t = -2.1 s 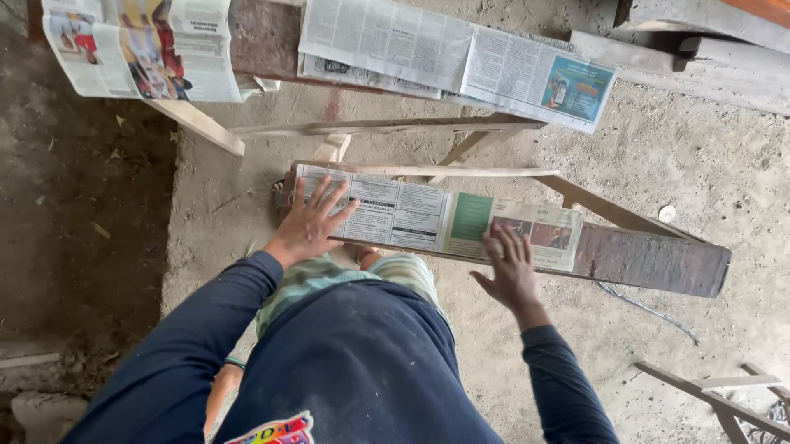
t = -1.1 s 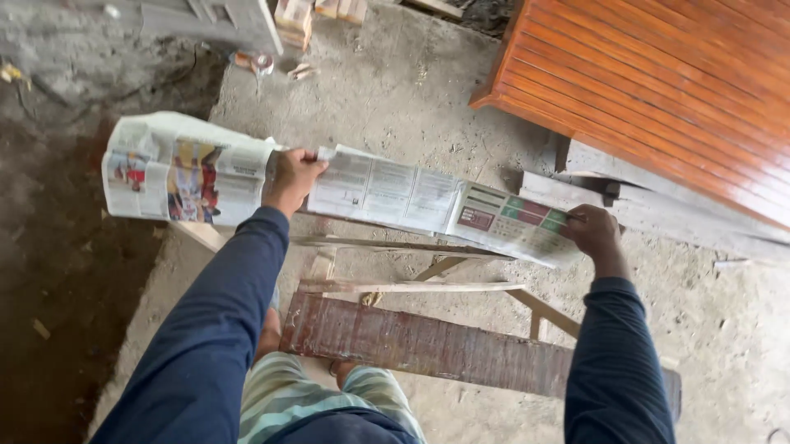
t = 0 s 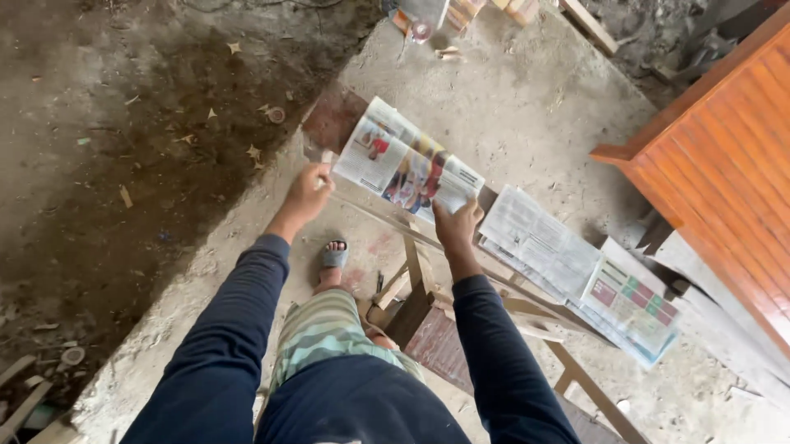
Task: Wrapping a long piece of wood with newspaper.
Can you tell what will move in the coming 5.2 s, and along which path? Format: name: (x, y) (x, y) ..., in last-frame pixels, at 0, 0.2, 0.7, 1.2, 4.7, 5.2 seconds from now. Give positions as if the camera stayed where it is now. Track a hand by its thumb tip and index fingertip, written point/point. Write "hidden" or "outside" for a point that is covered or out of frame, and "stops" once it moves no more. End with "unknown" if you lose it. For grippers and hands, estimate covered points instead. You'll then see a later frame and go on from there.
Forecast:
newspaper sheet with Sports and STAR headings: (407, 166) (398, 166) (399, 217) (393, 267) (142, 253) (335, 275)
left hand: (332, 179)/(326, 170) (343, 174)/(326, 151) (327, 195)/(319, 191) (432, 274)/(410, 264) outside (92, 201)/(107, 178)
right hand: (434, 202)/(475, 188) (441, 201)/(479, 204) (458, 241)/(454, 239) (420, 273)/(424, 272) (369, 222)/(358, 213) (509, 268)/(507, 255)

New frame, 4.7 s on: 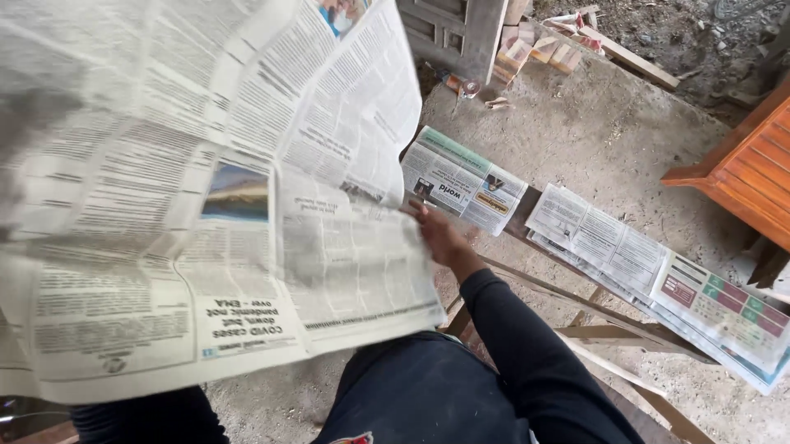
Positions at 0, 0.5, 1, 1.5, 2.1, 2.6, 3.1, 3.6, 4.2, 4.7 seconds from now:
newspaper sheet with Sports and STAR headings: (241, 197) (387, 184) (600, 322) (600, 387) (598, 389) (584, 379) (662, 433) outside (581, 433) (596, 433)
left hand: (33, 183)/(47, 165) (198, 166)/(209, 150) (442, 244)/(436, 217) (528, 290)/(530, 281) (518, 304)/(509, 291) (460, 353)/(460, 314) (530, 338)/(540, 343) outside/(645, 387) (484, 398)/(468, 350) (480, 390)/(463, 341)
right hand: (423, 205)/(410, 203) (571, 239)/(566, 228) outside/(728, 440) outside outside outside outside outside outside outside

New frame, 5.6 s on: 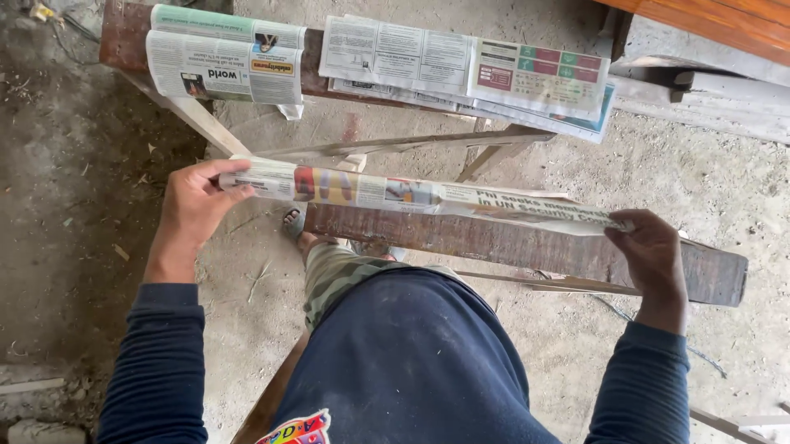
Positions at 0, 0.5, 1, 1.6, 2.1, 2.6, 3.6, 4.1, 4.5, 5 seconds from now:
newspaper sheet with Sports and STAR headings: (430, 197) (448, 191) (492, 216) (505, 232) (487, 238) (488, 249) (479, 256) (497, 248) (501, 244) (496, 227)
left hand: (253, 193)/(250, 165) (220, 162)/(217, 149) (431, 228)/(438, 184) (475, 223)/(469, 218) (483, 238)/(473, 228) (390, 217)/(385, 212) (291, 223)/(289, 219) (288, 202)/(300, 205) (365, 235)/(338, 173) (475, 214)/(461, 217)
right hand: (606, 233)/(609, 216) (674, 217)/(673, 217) (686, 229)/(683, 237) (708, 270)/(739, 243) (490, 240)/(501, 235) (520, 233)/(528, 238) (587, 232)/(592, 228) (600, 232)/(600, 227) (569, 235)/(573, 236) (585, 231)/(581, 226)

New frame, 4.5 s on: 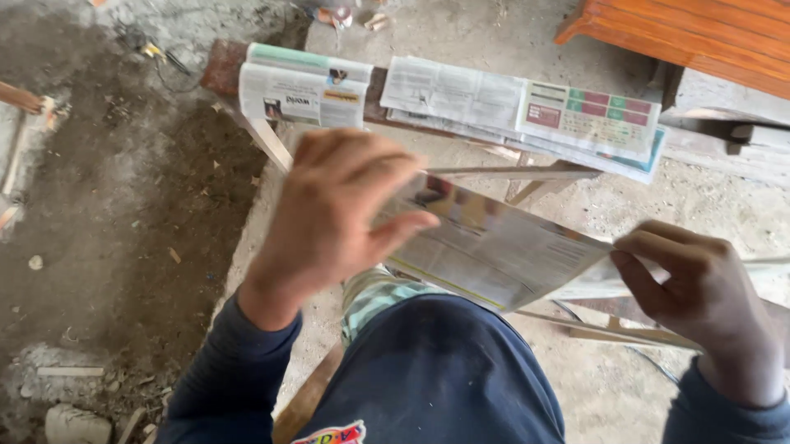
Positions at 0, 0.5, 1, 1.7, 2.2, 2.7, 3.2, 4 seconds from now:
newspaper sheet with Sports and STAR headings: (543, 259) (539, 244) (562, 272) (544, 266) (583, 259) (512, 290) (470, 264) (459, 254)
left hand: (433, 223)/(418, 167) (525, 225)/(510, 227) (409, 197)/(405, 193) (542, 242)/(546, 201) (455, 201)/(421, 183) (341, 219)/(314, 200) (333, 181)/(335, 182) (329, 227)/(324, 209)

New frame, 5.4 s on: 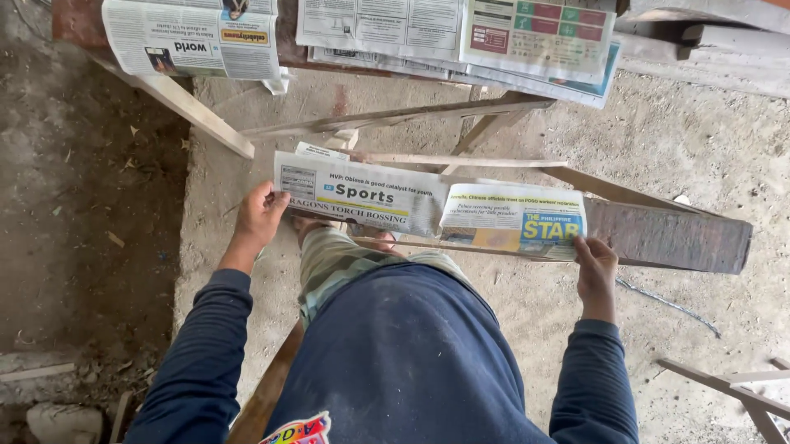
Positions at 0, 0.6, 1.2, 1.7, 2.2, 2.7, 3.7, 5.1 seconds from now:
newspaper sheet with Sports and STAR headings: (432, 207) (432, 210) (437, 197) (439, 199) (468, 168) (433, 223) (431, 202) (432, 206)
left hand: (289, 195)/(284, 196) (293, 194)/(282, 204) (288, 182)/(278, 194) (293, 193)/(287, 193) (277, 113)/(269, 115) (275, 235)/(288, 203) (289, 187)/(283, 197) (286, 206)/(290, 203)
right hand: (578, 237)/(575, 238) (571, 246)/(570, 254) (586, 228)/(582, 227) (573, 224)/(575, 229) (654, 183)/(651, 205) (578, 276)/(574, 250) (574, 242)/(567, 237) (562, 254)/(560, 248)

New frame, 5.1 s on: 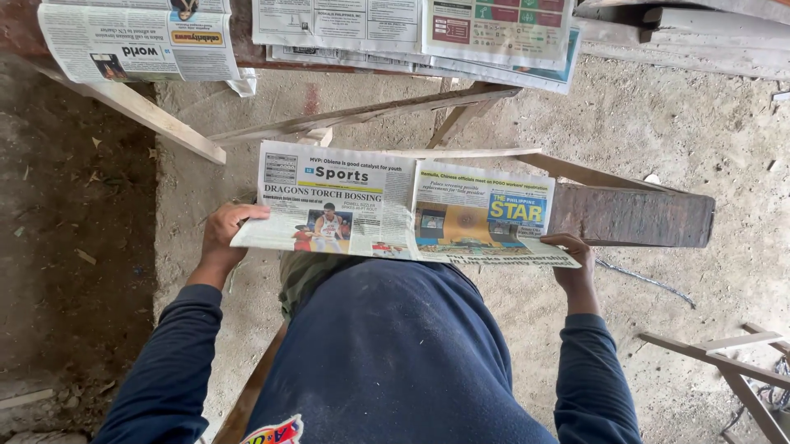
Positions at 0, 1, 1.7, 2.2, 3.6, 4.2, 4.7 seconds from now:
left hand: (263, 219)/(266, 216) (259, 219)/(265, 208) (263, 214)/(255, 210) (263, 205)/(258, 207) stops
right hand: (543, 244)/(541, 238) (543, 243)/(545, 238) (544, 237)/(550, 235) (552, 224)/(553, 227) (551, 207)/(557, 219) (547, 217)/(553, 229) (546, 218)/(551, 231)

